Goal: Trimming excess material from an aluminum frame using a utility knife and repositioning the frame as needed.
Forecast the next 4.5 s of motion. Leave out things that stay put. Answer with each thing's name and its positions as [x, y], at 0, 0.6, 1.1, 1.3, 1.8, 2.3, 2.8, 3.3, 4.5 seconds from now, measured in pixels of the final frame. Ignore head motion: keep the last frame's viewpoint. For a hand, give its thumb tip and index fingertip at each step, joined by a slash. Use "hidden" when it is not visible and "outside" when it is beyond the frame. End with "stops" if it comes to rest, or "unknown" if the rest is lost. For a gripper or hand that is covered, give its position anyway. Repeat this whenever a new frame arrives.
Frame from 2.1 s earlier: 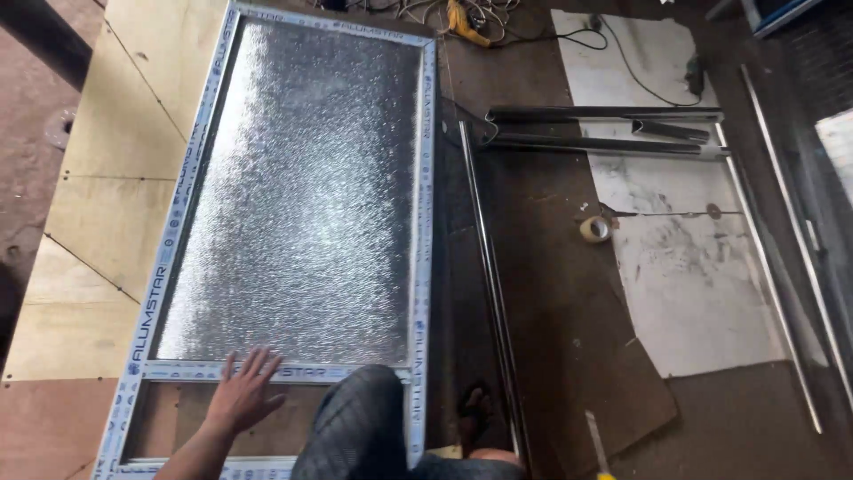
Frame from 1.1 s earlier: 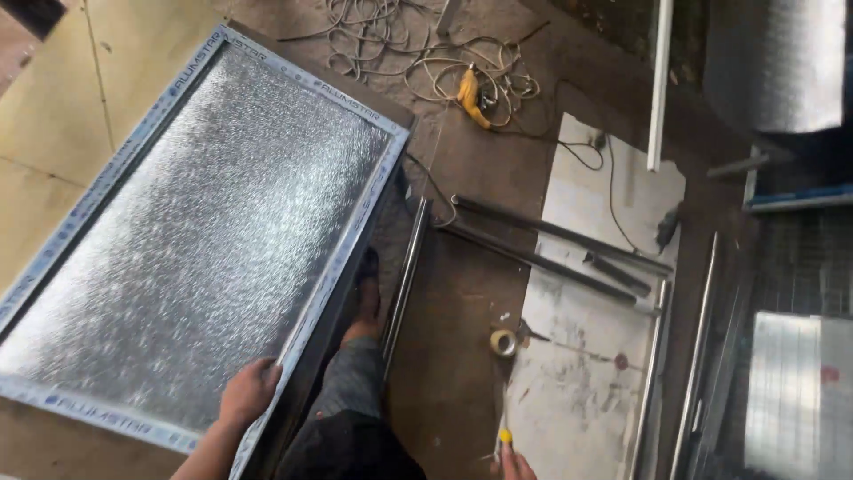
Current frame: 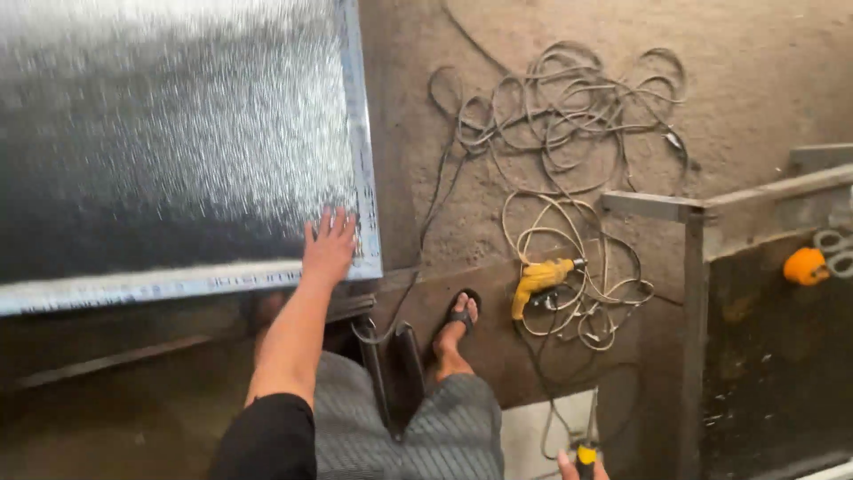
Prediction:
yellow and black screwdriver: [361, 426] [401, 286] [359, 273] [357, 271] [359, 266] [351, 258] [359, 259] [360, 258] [361, 251]

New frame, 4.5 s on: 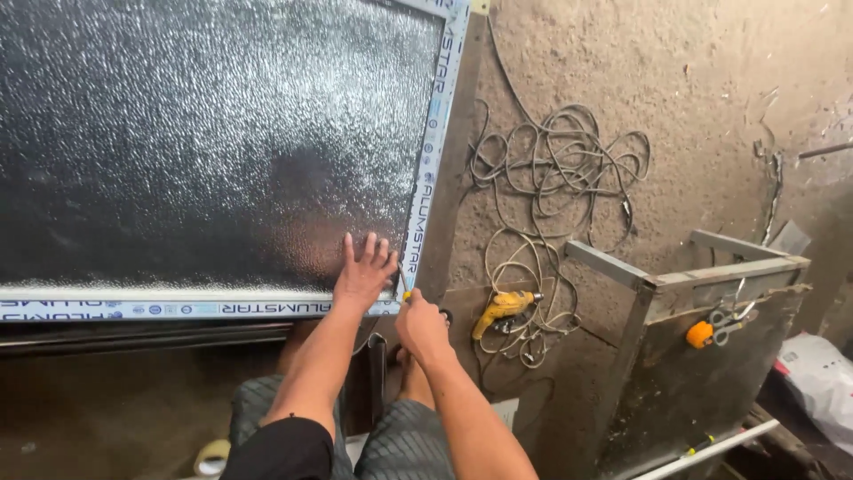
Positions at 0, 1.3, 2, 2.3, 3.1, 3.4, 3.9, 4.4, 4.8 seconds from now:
yellow and black screwdriver: [408, 293] [502, 175] [458, 85] [452, 82] [457, 90] [455, 88] [458, 84] [457, 70] [455, 69]
left hand: [387, 277]/[394, 250] [424, 100]/[427, 66] [426, 93]/[426, 61] [424, 90]/[425, 56] [423, 86]/[424, 52] [426, 85]/[426, 51] [427, 89]/[429, 57] [425, 95]/[426, 57] [425, 96]/[425, 57]
right hand: [403, 305]/[408, 302] [499, 188]/[498, 177] [457, 92]/[461, 97] [454, 105]/[462, 116] [456, 96]/[460, 106] [456, 93]/[462, 105] [461, 89]/[463, 102] [459, 78]/[462, 89] [457, 80]/[460, 94]

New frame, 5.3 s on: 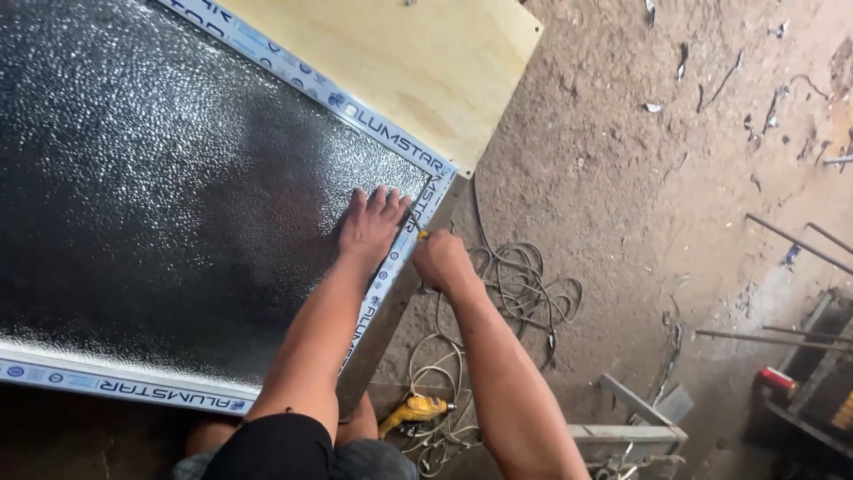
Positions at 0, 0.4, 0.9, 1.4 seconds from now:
yellow and black screwdriver: [422, 233] [424, 239] [380, 394] [336, 451]
left hand: [394, 222]/[404, 194] [395, 222]/[405, 192] [295, 396]/[314, 365] [281, 420]/[305, 367]
right hand: [421, 243]/[427, 249] [426, 253]/[429, 256] [377, 412]/[382, 395] [332, 474]/[342, 446]

